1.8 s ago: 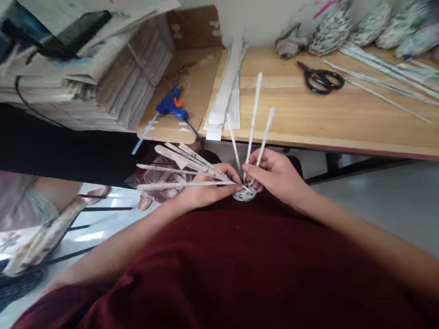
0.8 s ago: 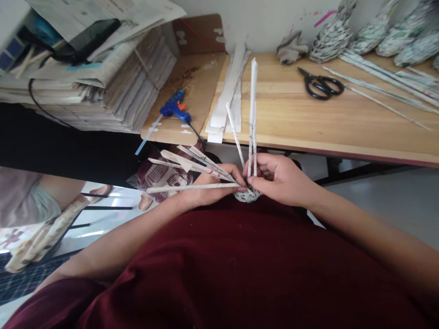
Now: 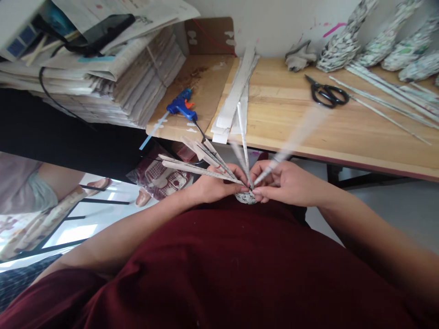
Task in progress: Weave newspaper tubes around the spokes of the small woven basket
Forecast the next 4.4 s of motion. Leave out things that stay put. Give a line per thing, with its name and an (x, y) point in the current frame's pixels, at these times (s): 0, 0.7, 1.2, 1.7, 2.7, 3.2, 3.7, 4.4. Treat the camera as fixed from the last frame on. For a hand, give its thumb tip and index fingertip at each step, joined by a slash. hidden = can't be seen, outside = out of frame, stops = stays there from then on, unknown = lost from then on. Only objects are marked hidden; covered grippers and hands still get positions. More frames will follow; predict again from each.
left hand: (250, 190)/(247, 185) (251, 184)/(242, 183) (250, 185)/(243, 185) (248, 181)/(242, 182) (247, 179)/(246, 183) (243, 179)/(242, 183) (243, 181)/(243, 184) (246, 182)/(243, 183)
right hand: (255, 194)/(253, 185) (252, 196)/(248, 186) (255, 187)/(250, 191) (259, 187)/(251, 193) (254, 184)/(256, 184) (251, 190)/(250, 189) (250, 189)/(252, 188) (252, 180)/(254, 184)

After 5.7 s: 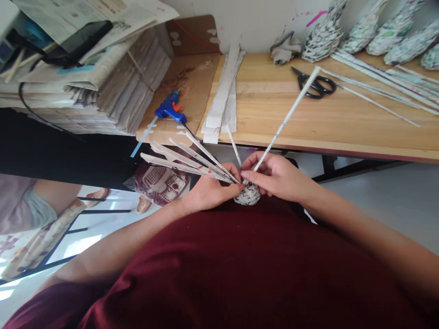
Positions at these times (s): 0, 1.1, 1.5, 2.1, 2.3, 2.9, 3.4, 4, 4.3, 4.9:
small woven newspaper basket with spokes: (247, 193) (237, 191) (236, 191) (237, 191) (236, 192) (237, 190) (239, 191) stops
left hand: (245, 187)/(240, 185) (236, 183)/(230, 180) (234, 182)/(238, 177) (236, 184)/(236, 184) (236, 186)/(236, 184) (237, 187)/(234, 186) (232, 186)/(233, 184) (235, 185)/(236, 183) (236, 185)/(235, 184) (239, 181)/(236, 184)
right hand: (239, 174)/(245, 169) (240, 176)/(246, 178) (239, 182)/(244, 181) (240, 177)/(244, 173) (235, 179)/(240, 179) (238, 171)/(240, 176) (249, 164)/(252, 184) (236, 177)/(239, 177) (238, 181)/(240, 180) (235, 177)/(241, 177)

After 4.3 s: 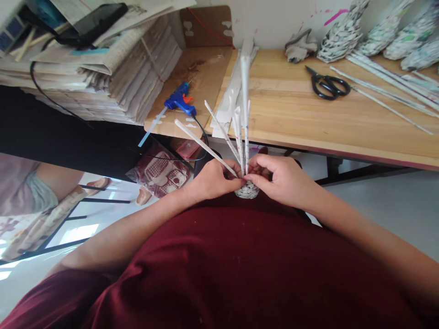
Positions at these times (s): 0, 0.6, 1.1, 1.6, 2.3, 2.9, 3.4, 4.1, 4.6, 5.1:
small woven newspaper basket with spokes: (247, 188) (248, 188) (249, 190) (246, 185) (248, 188) (249, 190) (248, 189) (245, 190) (242, 185) (204, 144)
left hand: (243, 181)/(242, 180) (247, 177)/(243, 180) (252, 184)/(247, 183) (242, 182)/(244, 179) (242, 182)/(242, 181) (249, 184)/(245, 182) (248, 181)/(246, 180) (244, 182)/(245, 181) (239, 176)/(241, 177) (192, 136)/(197, 141)
right hand: (246, 177)/(248, 176) (243, 172)/(249, 174) (242, 171)/(246, 173) (249, 173)/(248, 176) (246, 171)/(255, 173) (239, 170)/(249, 174) (255, 180)/(250, 181) (253, 183)/(252, 185) (246, 177)/(246, 180) (257, 140)/(257, 148)

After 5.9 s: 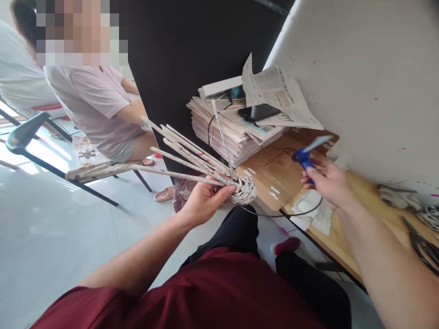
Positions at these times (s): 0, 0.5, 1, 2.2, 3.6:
small woven newspaper basket with spokes: (242, 190) (283, 256) (294, 293) (293, 280) (300, 292)
blue hot glue gun: (305, 161) (375, 295) outside outside outside
left hand: (238, 186)/(237, 185) (282, 250)/(277, 254) (293, 281)/(295, 287) (287, 272)/(286, 269) (289, 278)/(291, 274)
right hand: (306, 165)/(306, 162) (364, 316)/(340, 299) outside outside outside

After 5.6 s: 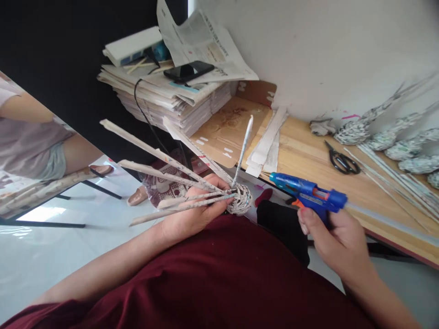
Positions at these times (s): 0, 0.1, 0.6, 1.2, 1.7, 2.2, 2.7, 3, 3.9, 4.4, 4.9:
small woven newspaper basket with spokes: (238, 198) (232, 191) (183, 156) (220, 191) (242, 218) (245, 225) (245, 215) (245, 211) (244, 211) (241, 208) (242, 207)
blue hot glue gun: (310, 195) (299, 177) (238, 143) (234, 138) stops
left hand: (230, 196)/(228, 195) (223, 190)/(221, 189) (174, 157)/(171, 158) (215, 185)/(215, 188) (238, 208)/(234, 207) (241, 215)/(235, 214) (241, 207)/(239, 205) (244, 206)/(241, 203) (241, 207)/(236, 202) (240, 204)/(234, 199) (239, 203)/(236, 200)
right hand: (301, 211)/(297, 207) (298, 193)/(294, 190) (247, 152)/(245, 147) (214, 178)/(212, 180) (230, 197)/(233, 200) (234, 202)/(237, 204) (253, 211)/(255, 213) (251, 209)/(252, 210) (245, 209)/(250, 207) (245, 204)/(251, 201) (244, 203)/(251, 200)

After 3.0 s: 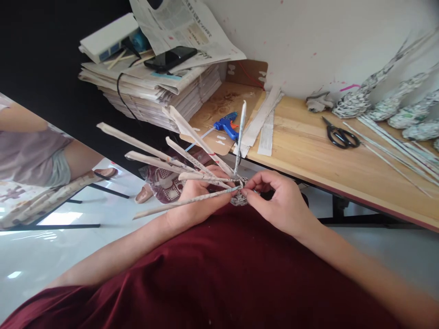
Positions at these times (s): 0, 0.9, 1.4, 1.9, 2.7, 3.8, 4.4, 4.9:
small woven newspaper basket with spokes: (239, 195) (238, 195) (236, 192) (236, 191) (237, 189) (236, 190) (224, 177) (224, 171)
left hand: (237, 189)/(234, 187) (235, 191)/(230, 187) (234, 188)/(228, 184) (233, 187)/(230, 185) (234, 185)/(229, 182) (238, 188)/(237, 177) (228, 179)/(220, 168) (226, 175)/(217, 163)
right hand: (245, 192)/(246, 193) (239, 193)/(244, 190) (239, 188)/(246, 184) (238, 187)/(246, 184) (239, 185)/(246, 181) (239, 172)/(241, 175) (236, 168)/(237, 164) (232, 177)/(234, 166)

